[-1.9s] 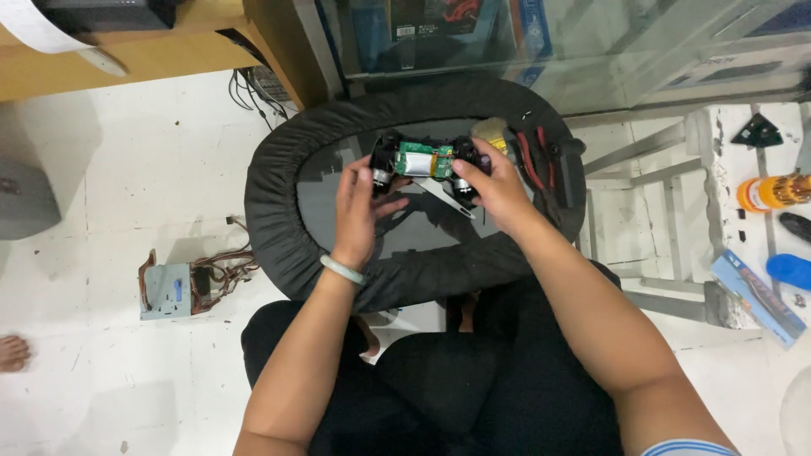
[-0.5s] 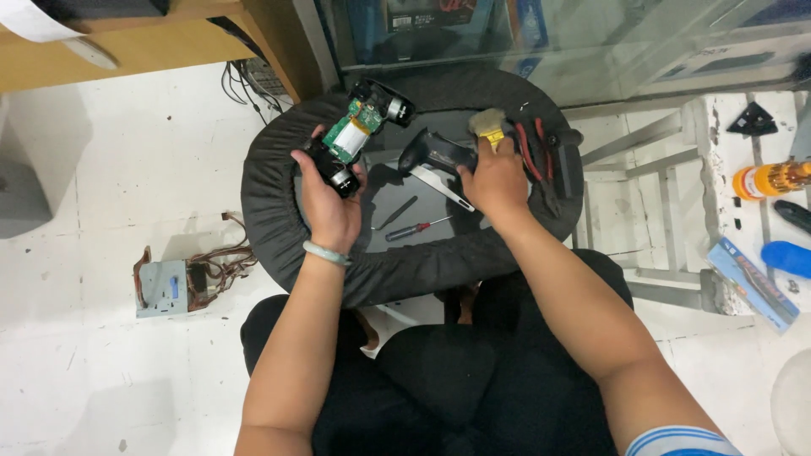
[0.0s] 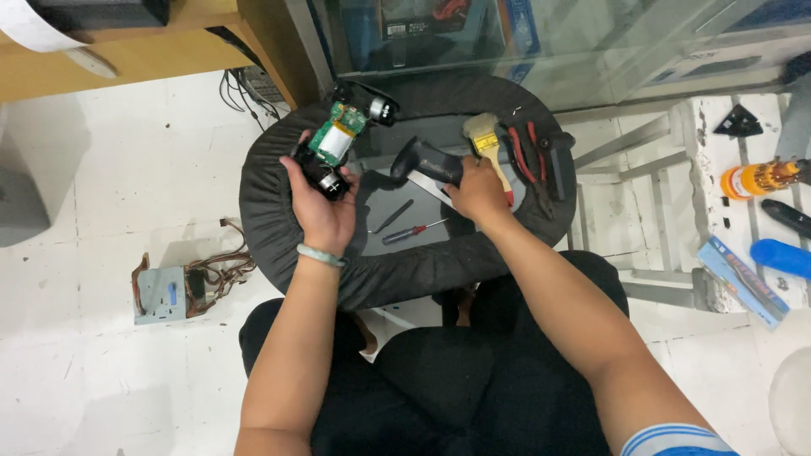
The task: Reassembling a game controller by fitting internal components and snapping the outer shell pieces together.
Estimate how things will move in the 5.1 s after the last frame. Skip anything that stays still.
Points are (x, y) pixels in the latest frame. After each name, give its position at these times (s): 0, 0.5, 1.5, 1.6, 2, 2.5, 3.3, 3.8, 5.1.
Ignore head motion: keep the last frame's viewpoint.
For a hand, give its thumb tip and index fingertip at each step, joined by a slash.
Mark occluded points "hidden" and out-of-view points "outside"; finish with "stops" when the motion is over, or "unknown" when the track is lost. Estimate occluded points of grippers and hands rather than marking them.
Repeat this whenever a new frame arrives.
controller body with green circuit board: (340, 137) (345, 135) (370, 137) (365, 141) (360, 140) (384, 145) (360, 139) (390, 154) (394, 140)
black controller back shell: (431, 163) (482, 114) (476, 114) (468, 121) (457, 126) (450, 153) (442, 152) (498, 126) (405, 162)
left hand: (281, 154)/(310, 133) (286, 152)/(309, 130) (309, 153)/(332, 130) (301, 153)/(325, 132) (296, 153)/(323, 134) (316, 158)/(343, 135) (298, 156)/(324, 137) (321, 155)/(355, 135) (344, 155)/(364, 135)
right hand: (449, 186)/(467, 163) (498, 127)/(521, 89) (464, 156)/(459, 144) (459, 166)/(454, 154) (452, 167)/(443, 155) (458, 184)/(465, 169) (446, 168)/(461, 153) (499, 117)/(494, 117) (430, 159)/(421, 133)

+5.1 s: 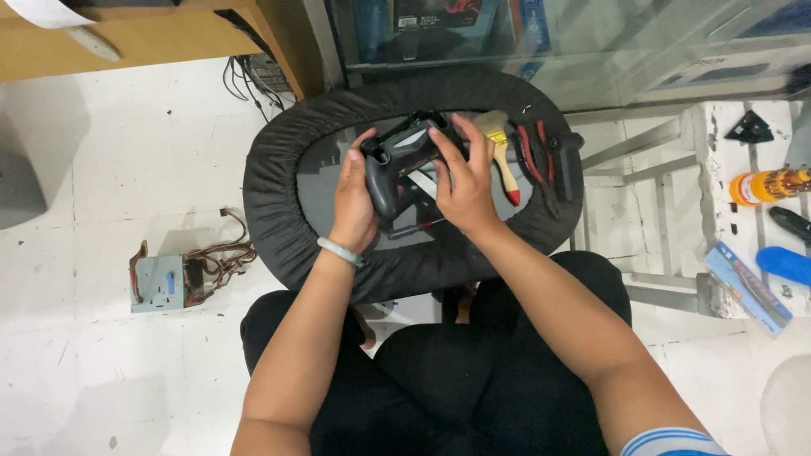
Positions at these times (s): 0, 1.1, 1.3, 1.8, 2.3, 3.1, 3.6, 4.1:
controller body with green circuit board: (403, 134) (426, 155) (425, 158) (429, 165) (433, 167) (409, 157) (372, 139) (384, 172)
black controller back shell: (413, 157) (438, 172) (437, 176) (436, 186) (438, 190) (432, 165) (450, 175) (452, 164)
left hand: (351, 148)/(372, 128) (378, 192)/(404, 158) (377, 196)/(406, 165) (386, 211)/(410, 174) (387, 218)/(403, 175) (389, 170)/(404, 156) (366, 156)/(352, 134) (356, 164)/(359, 161)
right hand: (438, 155)/(431, 129) (454, 155)/(479, 132) (451, 157)/(478, 134) (447, 158)/(477, 138) (451, 158)/(482, 142) (451, 147)/(461, 113) (471, 170)/(476, 142) (480, 156)/(490, 137)

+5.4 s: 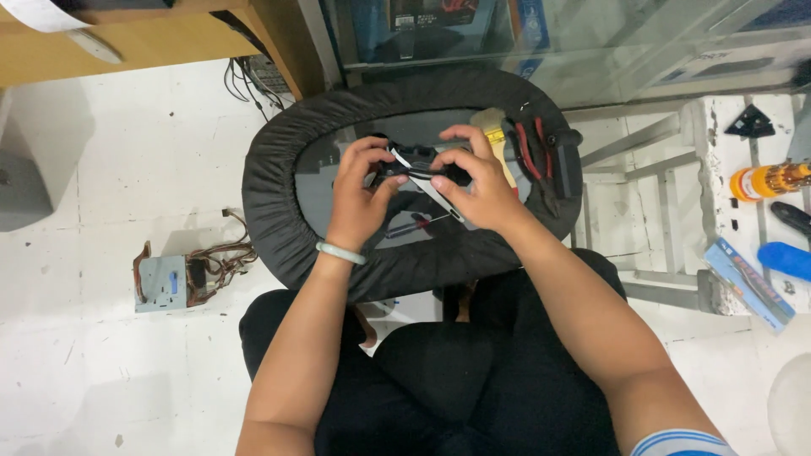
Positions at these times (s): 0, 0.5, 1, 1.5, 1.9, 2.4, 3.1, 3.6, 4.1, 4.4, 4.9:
black controller back shell: (416, 171) (417, 179) (413, 186) (413, 190) (418, 190) (414, 191) (423, 186) (434, 157) stops
left hand: (403, 174)/(389, 157) (406, 175)/(390, 139) (401, 172)/(374, 135) (410, 183)/(374, 135) (410, 182)/(371, 133) (408, 186)/(372, 141) (416, 182)/(408, 151) (416, 185)/(409, 171) (408, 184)/(404, 181) (403, 186)/(393, 177) (404, 191)/(396, 168)
right hand: (434, 178)/(435, 167) (433, 184)/(428, 179) (429, 184)/(429, 188) (430, 195)/(430, 199) (434, 195)/(435, 197) (426, 202)/(426, 210) (426, 202)/(430, 199) (424, 185)/(423, 176) (422, 191)/(418, 186) (428, 191)/(425, 180) (431, 187)/(426, 180)

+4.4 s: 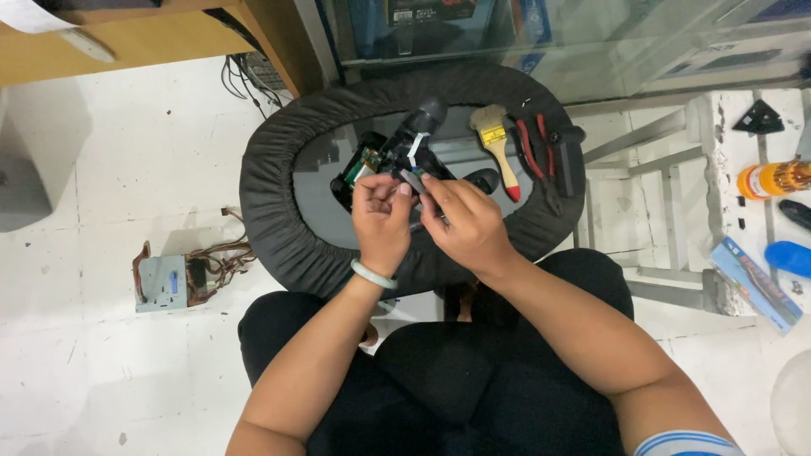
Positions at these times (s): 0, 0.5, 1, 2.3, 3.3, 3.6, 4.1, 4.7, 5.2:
black controller back shell: (428, 158) (429, 158) (424, 172) (417, 175) (413, 172) (412, 170) (407, 172) (414, 162) (416, 161)
left hand: (402, 186)/(391, 178) (402, 192)/(394, 168) (399, 186)/(389, 168) (418, 195)/(402, 173) (414, 195)/(399, 176) (405, 198)/(396, 181) (403, 193)/(392, 175) (415, 203)/(400, 168) (413, 207)/(390, 160)
right hand: (427, 193)/(423, 182) (430, 189)/(424, 181) (416, 199)/(415, 190) (452, 186)/(462, 217) (428, 195)/(426, 198) (432, 192)/(428, 199) (434, 191)/(426, 201) (431, 186)/(424, 184) (436, 190)/(420, 188)

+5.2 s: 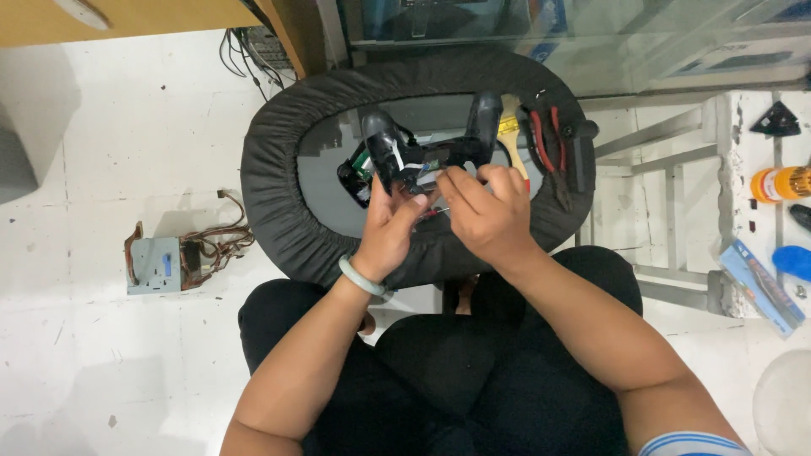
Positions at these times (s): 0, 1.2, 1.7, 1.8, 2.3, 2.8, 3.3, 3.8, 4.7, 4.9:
controller body with green circuit board: (361, 162) (361, 162) (361, 162) (361, 162) (361, 162) (386, 167) (409, 118) (395, 139) (396, 131) (396, 132)
black controller back shell: (432, 149) (431, 171) (398, 164) (346, 132) (312, 133) (335, 139) (371, 181) (379, 173) (381, 159) (382, 159)
left hand: (426, 197)/(404, 147) (430, 177)/(419, 155) (406, 162)/(402, 147) (350, 121)/(342, 135) (302, 130)/(308, 124) (325, 140)/(329, 124) (365, 188)/(355, 172) (373, 182)/(374, 153) (387, 160)/(374, 121) (389, 161)/(377, 120)
right hand: (454, 180)/(437, 177) (451, 182)/(452, 170) (444, 162)/(440, 144) (464, 120)/(452, 119) (402, 164)/(399, 120) (410, 173)/(412, 150) (441, 137)/(443, 116) (436, 178)/(427, 133) (413, 200)/(425, 138) (409, 194)/(423, 140)

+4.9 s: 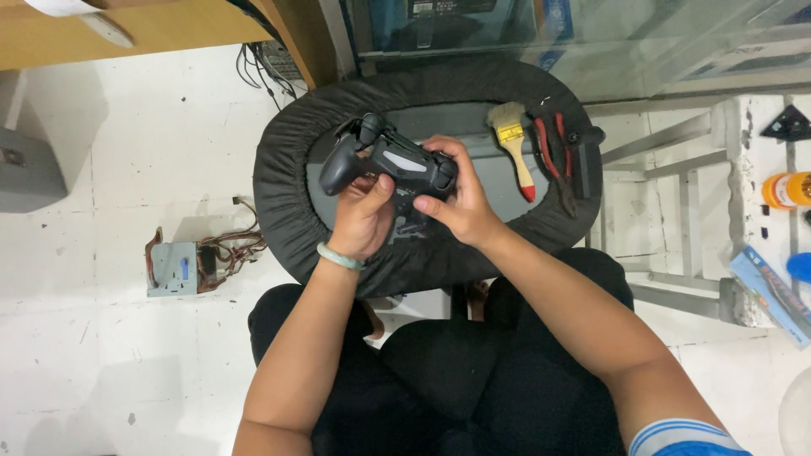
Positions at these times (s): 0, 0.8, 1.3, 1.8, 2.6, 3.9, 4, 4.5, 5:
controller body with green circuit board: (400, 142) (397, 148) (409, 161) (423, 164) (420, 176) (427, 158) (426, 155) (431, 147) (436, 141)
black controller back shell: (387, 168) (381, 171) (380, 172) (358, 157) (405, 151) (449, 173) (447, 172) (451, 165) (452, 163)
left hand: (394, 170)/(382, 131) (387, 160)/(380, 156) (384, 161)/(379, 156) (351, 145)/(347, 148) (404, 161)/(397, 138) (394, 153)/(396, 146) (396, 160)/(401, 152) (401, 160)/(413, 144) (392, 161)/(413, 152)
right hand: (413, 202)/(427, 149) (409, 188)/(420, 158) (453, 154)/(421, 165) (451, 135)/(450, 150) (442, 167)/(440, 147) (476, 171)/(479, 150) (478, 169)/(480, 147) (480, 160)/(488, 130) (486, 153)/(497, 123)

